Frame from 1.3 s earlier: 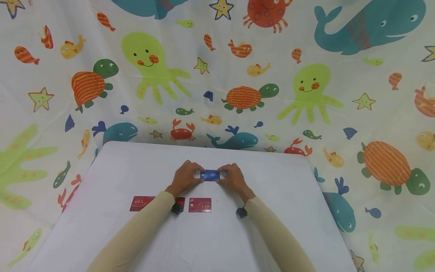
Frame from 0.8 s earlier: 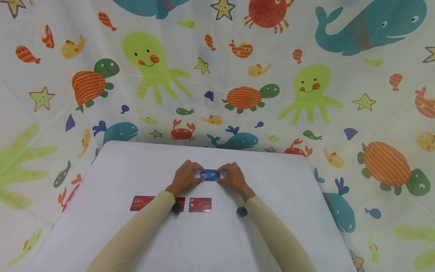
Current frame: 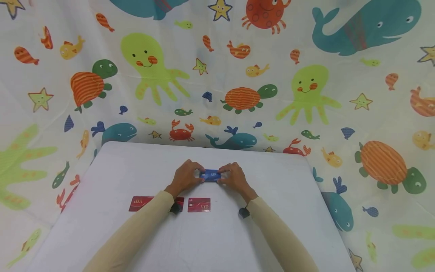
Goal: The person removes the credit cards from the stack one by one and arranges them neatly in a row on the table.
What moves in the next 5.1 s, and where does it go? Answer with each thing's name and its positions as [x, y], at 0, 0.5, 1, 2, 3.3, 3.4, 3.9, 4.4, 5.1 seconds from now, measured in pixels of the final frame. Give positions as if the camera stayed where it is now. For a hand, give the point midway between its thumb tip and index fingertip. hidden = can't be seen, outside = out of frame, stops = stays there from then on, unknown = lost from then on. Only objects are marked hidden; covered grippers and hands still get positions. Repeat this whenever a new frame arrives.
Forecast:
dark blue VIP card: [210, 175] [213, 177] [216, 179] [220, 187] [224, 200] [224, 201] [227, 203] stops
left hand: [200, 176] [203, 178] [205, 181] [209, 189] [214, 203] stops
right hand: [213, 176] [216, 178] [218, 180] [223, 188] [228, 202] stops

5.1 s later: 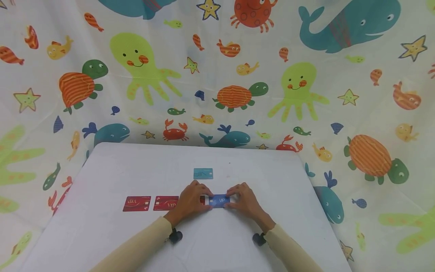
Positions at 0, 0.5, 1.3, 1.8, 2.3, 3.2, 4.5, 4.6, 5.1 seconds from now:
left hand: [209, 201] [204, 194] [197, 184] [194, 178] stops
right hand: [221, 201] [217, 192] [212, 182] [211, 177] [209, 175] [206, 175] stops

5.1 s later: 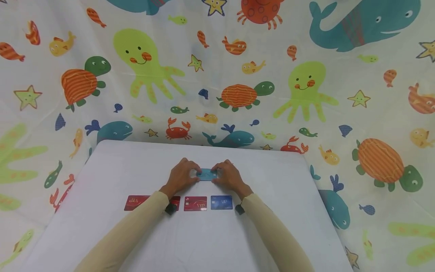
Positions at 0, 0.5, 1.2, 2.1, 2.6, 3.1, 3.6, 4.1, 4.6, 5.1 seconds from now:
light teal card: [207, 175] [207, 174] [210, 178] [222, 184] [228, 186] [233, 191] [239, 195] [243, 198] [244, 200] [245, 201]
left hand: [196, 175] [197, 175] [201, 181] [213, 185] [218, 188] [224, 193] [229, 197] [233, 200] [235, 203] [235, 204]
right hand: [208, 175] [209, 175] [213, 178] [225, 186] [230, 189] [236, 194] [241, 197] [245, 201] [247, 203] [247, 204]

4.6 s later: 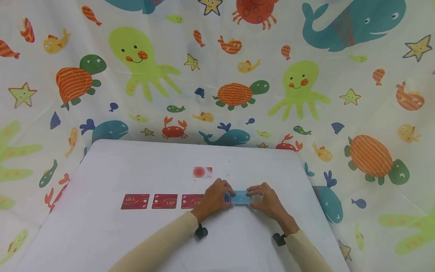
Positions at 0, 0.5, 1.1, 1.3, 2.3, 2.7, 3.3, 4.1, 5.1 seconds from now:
left hand: [231, 200] [232, 201] [233, 200] [232, 200] [208, 185] [201, 180] [194, 175] stops
right hand: [243, 200] [244, 201] [243, 202] [243, 201] [226, 183] [220, 179] [210, 175] [203, 175] [205, 176]

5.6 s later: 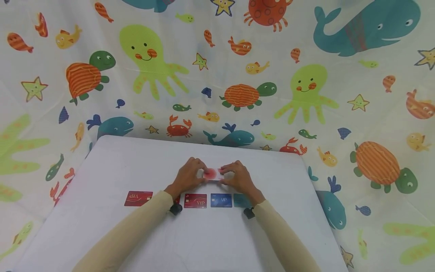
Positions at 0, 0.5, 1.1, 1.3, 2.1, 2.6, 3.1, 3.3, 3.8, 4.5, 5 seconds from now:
white card with red circle: [213, 175] [221, 176] [228, 179] [232, 180] [244, 187] [251, 190] [257, 194] [259, 196] [263, 199] [267, 201] [268, 201]
left hand: [204, 176] [212, 177] [220, 180] [223, 182] [237, 189] [243, 193] [249, 196] [251, 197] [256, 200] [258, 203] [259, 203]
right hand: [215, 176] [222, 178] [230, 180] [234, 182] [248, 189] [254, 193] [260, 196] [261, 198] [266, 200] [269, 202] [269, 203]

